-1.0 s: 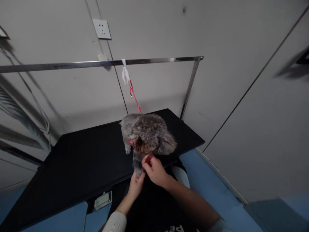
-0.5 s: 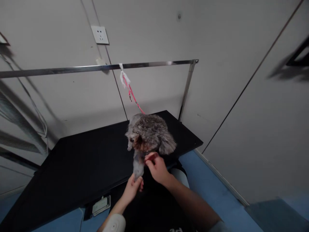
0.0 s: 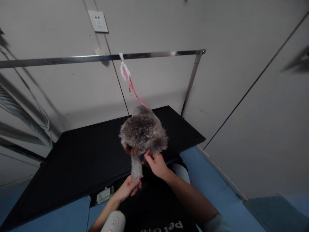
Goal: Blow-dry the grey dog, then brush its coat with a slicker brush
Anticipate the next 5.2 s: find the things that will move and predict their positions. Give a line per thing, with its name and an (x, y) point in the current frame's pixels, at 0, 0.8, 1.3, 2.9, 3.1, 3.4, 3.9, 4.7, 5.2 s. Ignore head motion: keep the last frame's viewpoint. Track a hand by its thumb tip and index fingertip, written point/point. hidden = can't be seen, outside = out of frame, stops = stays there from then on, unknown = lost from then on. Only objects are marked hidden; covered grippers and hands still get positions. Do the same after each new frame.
red-handled slicker brush: (145, 159) (140, 165) (143, 165) (144, 181) (149, 157) (151, 152) (154, 173) (163, 149) (163, 149)
grey dog: (143, 132) (146, 135) (147, 133) hidden (156, 129) (159, 130) (167, 131) (164, 125) (156, 134)
left hand: (139, 179)/(142, 177) (129, 186)/(128, 194) (127, 187)/(128, 197) unknown
right hand: (147, 154)/(146, 155) (146, 157)/(143, 160) (150, 157)/(148, 158) (152, 179)/(147, 181) (145, 166)/(146, 168) (150, 168)/(149, 168) (154, 167)/(152, 168) (161, 156)/(160, 157) (160, 157)/(158, 157)

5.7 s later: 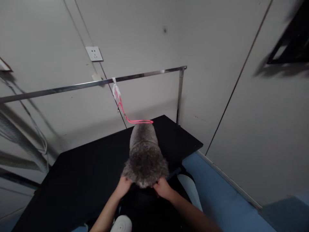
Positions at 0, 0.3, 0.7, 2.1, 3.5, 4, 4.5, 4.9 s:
red-handled slicker brush: (153, 171) (149, 178) (142, 169) (139, 162) (154, 163) (154, 162) (162, 171) (170, 175)
grey dog: (144, 155) (142, 148) (139, 138) (142, 135) (140, 137) (140, 137) (141, 139) (142, 139)
left hand: (138, 178)/(137, 176) (140, 167)/(139, 166) (126, 144)/(127, 149) (136, 140)/(137, 149) (114, 140)/(115, 142) (113, 140)/(117, 135) unknown
right hand: (150, 179)/(148, 179) (149, 181)/(147, 182) (142, 169)/(141, 170) (133, 172)/(135, 171) (151, 166)/(152, 168) (156, 168)/(155, 170) (162, 172)/(163, 173) (167, 182)/(167, 176)

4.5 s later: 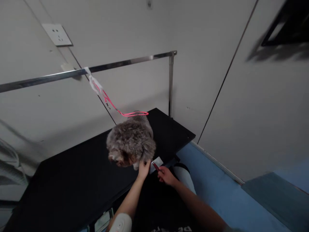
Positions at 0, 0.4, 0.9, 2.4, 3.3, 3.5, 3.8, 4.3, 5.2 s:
red-handled slicker brush: (156, 168) (164, 173) (140, 174) (144, 162) (140, 183) (146, 165) (145, 168) (143, 172) (140, 186)
grey dog: (131, 137) (132, 138) (120, 150) (119, 154) (117, 151) (117, 150) (117, 149) (119, 148) (119, 151)
right hand: (156, 169)/(158, 169) (162, 180)/(161, 174) (143, 160)/(142, 155) (139, 171)/(139, 166) (139, 176)/(139, 170) (141, 173)/(141, 167) (141, 175)/(141, 169) (140, 178)/(141, 171) (142, 178)/(143, 172)

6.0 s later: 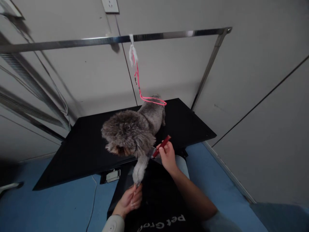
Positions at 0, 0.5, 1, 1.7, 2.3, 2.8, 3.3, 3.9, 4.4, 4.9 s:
red-handled slicker brush: (158, 150) (156, 157) (152, 160) (159, 148) (160, 166) (151, 183) (166, 161) (148, 129) (139, 136) (127, 152)
grey dog: (137, 129) (138, 129) (137, 128) (135, 128) (136, 129) (136, 128) (132, 128) (126, 128) (118, 127) (117, 130)
left hand: (137, 184)/(137, 193) (146, 180)/(147, 182) (146, 177)/(148, 177) (135, 181)/(135, 185) (139, 175)/(141, 181) (149, 153)/(149, 145) unknown
right hand: (154, 153)/(156, 150) (154, 157)/(154, 153) (153, 154)/(153, 149) (156, 150)/(157, 145) (154, 156)/(155, 157) (144, 178)/(146, 182) (164, 154)/(162, 156) (145, 132)/(147, 132) (142, 136)/(143, 137) (135, 141)/(136, 143)

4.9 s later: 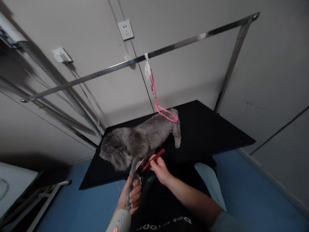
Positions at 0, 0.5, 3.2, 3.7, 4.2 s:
red-handled slicker brush: (150, 162) (154, 163) (180, 120) (171, 132) (186, 119)
left hand: (133, 176)/(135, 183) (133, 185)/(129, 176) unknown
right hand: (157, 151)/(158, 152) (155, 158)/(156, 158) (176, 123)/(176, 124) (177, 123)/(177, 123) (182, 121)/(182, 119)

